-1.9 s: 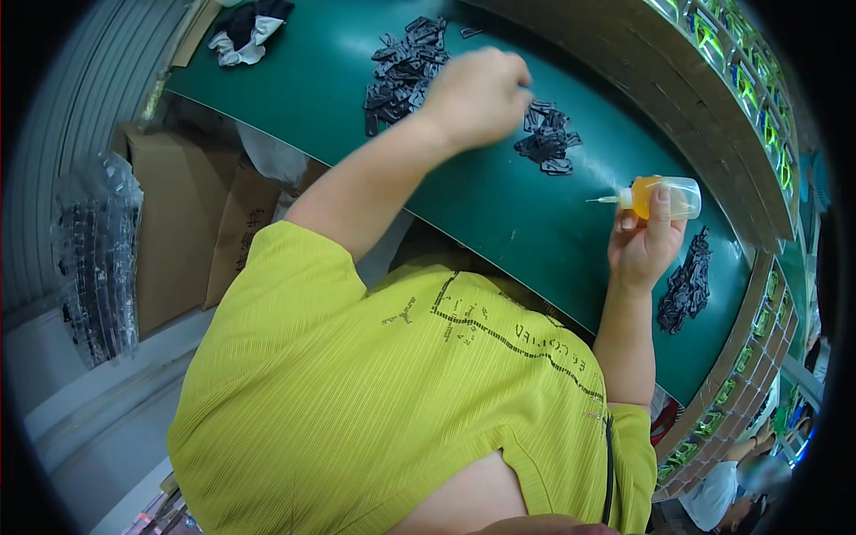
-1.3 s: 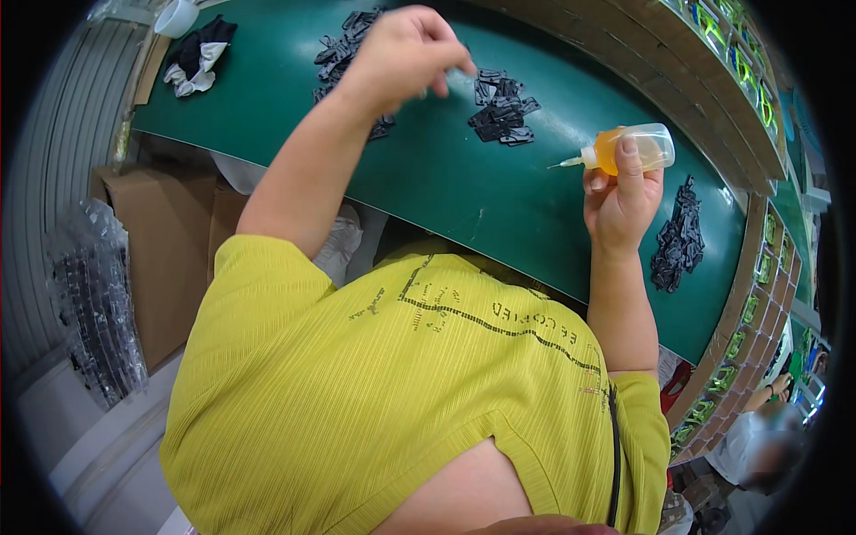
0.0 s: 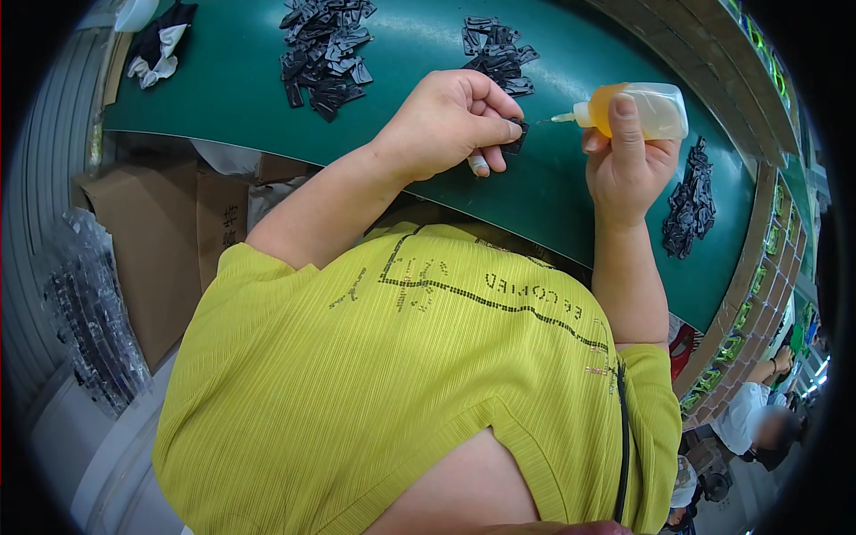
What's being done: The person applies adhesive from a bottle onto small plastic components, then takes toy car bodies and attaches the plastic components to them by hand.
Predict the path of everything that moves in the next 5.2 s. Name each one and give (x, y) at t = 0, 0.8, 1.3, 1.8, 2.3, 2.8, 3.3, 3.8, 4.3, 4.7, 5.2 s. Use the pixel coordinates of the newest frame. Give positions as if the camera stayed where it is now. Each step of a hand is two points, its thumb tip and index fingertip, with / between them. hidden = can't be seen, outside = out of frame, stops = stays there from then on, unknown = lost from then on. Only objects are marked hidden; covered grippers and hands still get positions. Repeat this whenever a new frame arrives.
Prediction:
squeeze bottle of amber glue: (634, 112) (594, 117) (660, 94) (651, 98) outside (253, 30) (239, 32) outside outside (370, 59) outside
black and white rag: (159, 44) (159, 44) (159, 44) (159, 44) (184, 52) (186, 85) (188, 75) (229, 54) (170, 16) (161, 41) (161, 41)
small black plastic part: (515, 135) (517, 133) (506, 97) hidden hidden hidden hidden hidden hidden hidden hidden
left hand: (519, 128)/(517, 119) (521, 124)/(517, 117) (508, 84)/(507, 78) outside (188, 56)/(187, 62) (205, 97)/(209, 100) (210, 86)/(204, 91) (199, 68)/(194, 73) (148, 32)/(133, 31) (346, 68)/(362, 11) outside
right hand: (613, 105)/(614, 95) (572, 118)/(581, 104) (678, 89)/(651, 76) (671, 92)/(641, 72) outside (244, 20)/(251, 27) (227, 23)/(239, 27) outside outside (389, 5)/(352, 27) (472, 48)/(448, 84)

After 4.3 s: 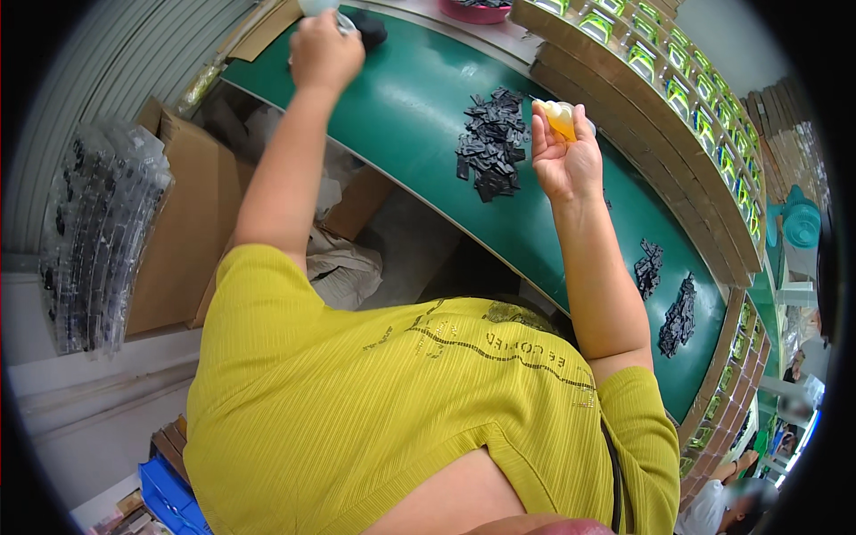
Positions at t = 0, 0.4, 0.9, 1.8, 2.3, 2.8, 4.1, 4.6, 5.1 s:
squeeze bottle of amber glue: (563, 120) (539, 176) (551, 127) (549, 119) stops
black and white rag: (357, 29) (334, 44) stops
lime green toy car body: hidden hidden hidden (747, 165) (774, 182) (626, 325) (598, 294) (607, 305) (603, 304)
small black plastic part: hidden hidden hidden hidden hidden hidden (666, 270) (613, 298) (611, 292)
left hand: (350, 28)/(337, 14) (523, 174)/(562, 149) (564, 148)/(554, 126) (580, 200)/(598, 172) (608, 257)/(625, 240) (601, 309)/(645, 293) (603, 278)/(630, 260) (596, 288)/(602, 277) (597, 288)/(601, 279)
right hand: (581, 103)/(551, 102) (552, 144)/(518, 144) (588, 194)/(559, 210) (746, 176)/(750, 174) (774, 182)/(770, 191) (640, 309)/(624, 312) (664, 278)/(666, 267) (625, 310)/(631, 307) (622, 306)/(624, 303)

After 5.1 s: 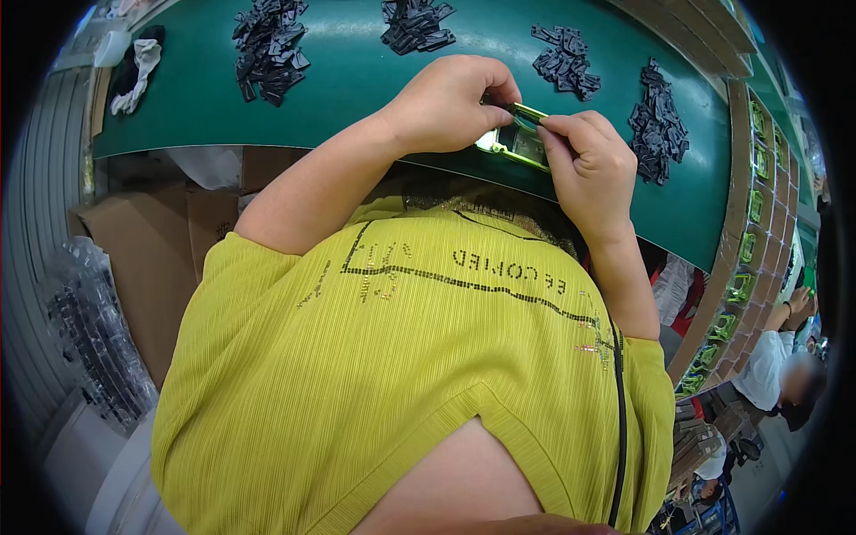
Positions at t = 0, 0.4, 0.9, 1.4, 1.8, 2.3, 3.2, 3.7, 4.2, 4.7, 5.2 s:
small black plastic part: hidden hidden hidden hidden hidden hidden (480, 15) (509, 142) (505, 140) (496, 139) hidden
left hand: (504, 117)/(506, 103) (505, 114)/(507, 102) (508, 117)/(507, 105) (508, 116)/(509, 103) (510, 110)/(509, 98) (513, 130)/(499, 116) (483, 146)/(489, 95) (479, 140)/(502, 93) (479, 143)/(506, 99) (483, 144)/(502, 115) (490, 144)/(492, 140)
right hand: (547, 129)/(548, 124) (551, 127)/(551, 122) (548, 123)/(553, 121) (544, 123)/(551, 122) (550, 112)/(560, 112) (541, 131)/(552, 126) (486, 25)/(492, 12) (533, 147)/(531, 136) (532, 151)/(526, 143) (536, 154)/(516, 141) (518, 159)/(524, 149)

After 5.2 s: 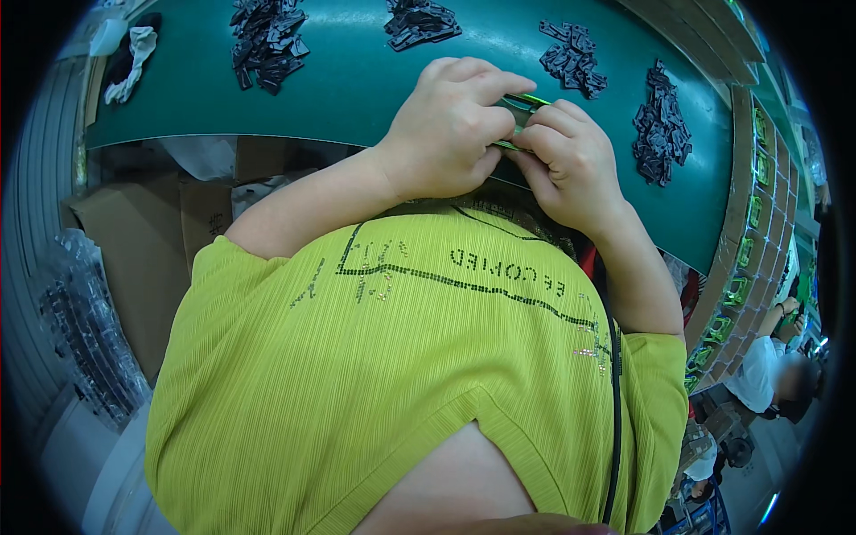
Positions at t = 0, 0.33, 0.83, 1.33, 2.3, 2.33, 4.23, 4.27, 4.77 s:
lime green toy car body: (523, 119) (526, 115) (544, 112) (544, 175) (523, 91) (520, 90) (542, 81) (548, 84) (575, 126)
left hand: (493, 139)/(495, 135) (498, 136)/(508, 126) (532, 110)/(543, 82) (531, 102)/(551, 107) (494, 52)/(497, 51) (490, 50)/(493, 50) (500, 33)/(484, 47) (507, 37)/(481, 46) (556, 86)/(502, 57)
right hand: (521, 154)/(528, 145) (530, 146)/(535, 135) (572, 143)/(571, 136) (555, 130)/(558, 113) (603, 118)/(609, 112) (592, 133)/(601, 127) (541, 134)/(524, 124) (541, 133)/(516, 129) (540, 136)/(522, 163)

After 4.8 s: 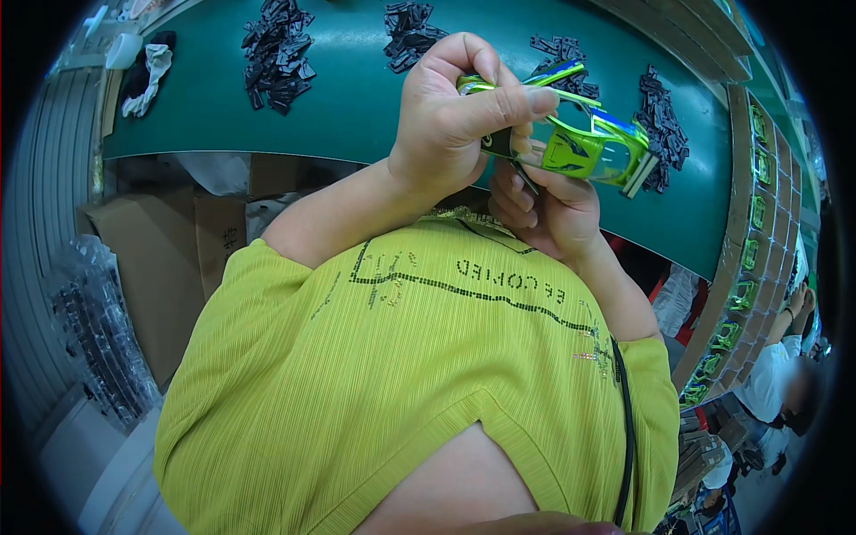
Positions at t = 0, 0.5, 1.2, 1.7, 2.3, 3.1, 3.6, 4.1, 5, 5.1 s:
lime green toy car body: (562, 138) (547, 106) (538, 107) (542, 116) (586, 76) hidden hidden hidden hidden hidden
lime green toy car body: hidden hidden hidden hidden hidden hidden hidden hidden (629, 137) (598, 185)
left hand: (537, 100)/(488, 76) (510, 63)/(479, 70) (508, 61)/(496, 73) (526, 53)/(499, 75) outside/(538, 19) (573, 73)/(557, 70) (595, 106)/(582, 96) (580, 100)/(570, 93) (577, 102)/(627, 61) (558, 152)/(631, 143)
right hand: (530, 150)/(515, 177) (531, 135)/(534, 176) (531, 169)/(548, 52) (538, 164)/(555, 47) (621, 110)/(627, 69) unknown

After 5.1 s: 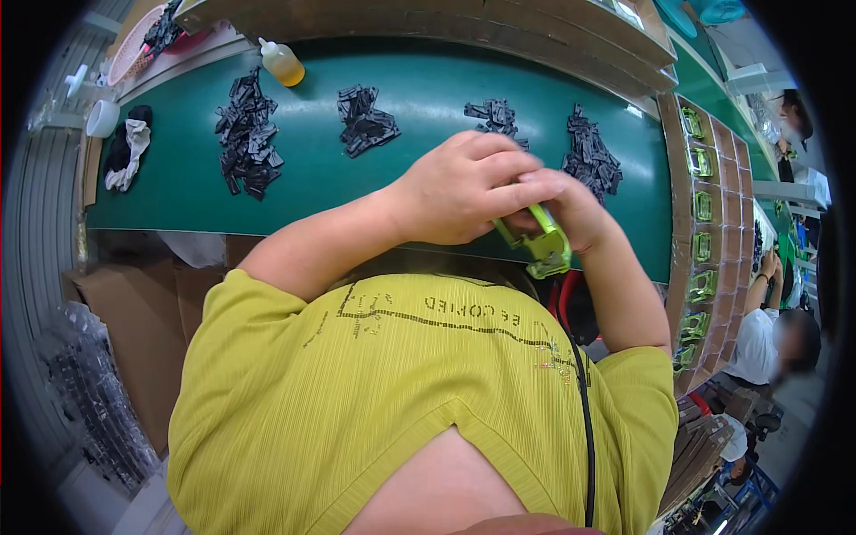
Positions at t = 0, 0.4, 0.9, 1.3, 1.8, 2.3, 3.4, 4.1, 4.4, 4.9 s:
lime green toy car body: (534, 231) (482, 199) (445, 195) (440, 209) (454, 207) (444, 206) (450, 205) (455, 207) (450, 209) (448, 195)
small black plastic part: hidden hidden hidden (524, 115) (457, 192) (444, 190) (445, 185) hidden hidden hidden
small black plastic part: hidden hidden hidden hidden hidden hidden hidden hidden (390, 112) (455, 156)
left hand: (498, 207)/(558, 189) (466, 231)/(475, 176) (434, 208)/(424, 182) (427, 186)/(422, 153) (430, 189)/(439, 173) (430, 194)/(429, 181) (433, 187)/(431, 176) (452, 224)/(439, 177) (449, 235)/(439, 181) (430, 216)/(442, 167)
right hand: (531, 168)/(506, 183) (492, 161)/(489, 164) (501, 113)/(509, 113) (538, 116)/(533, 106) (481, 193)/(479, 185) (463, 194)/(464, 191) (468, 189)/(474, 184) (422, 116)/(433, 109) (396, 116)/(400, 104) (471, 158)/(467, 147)

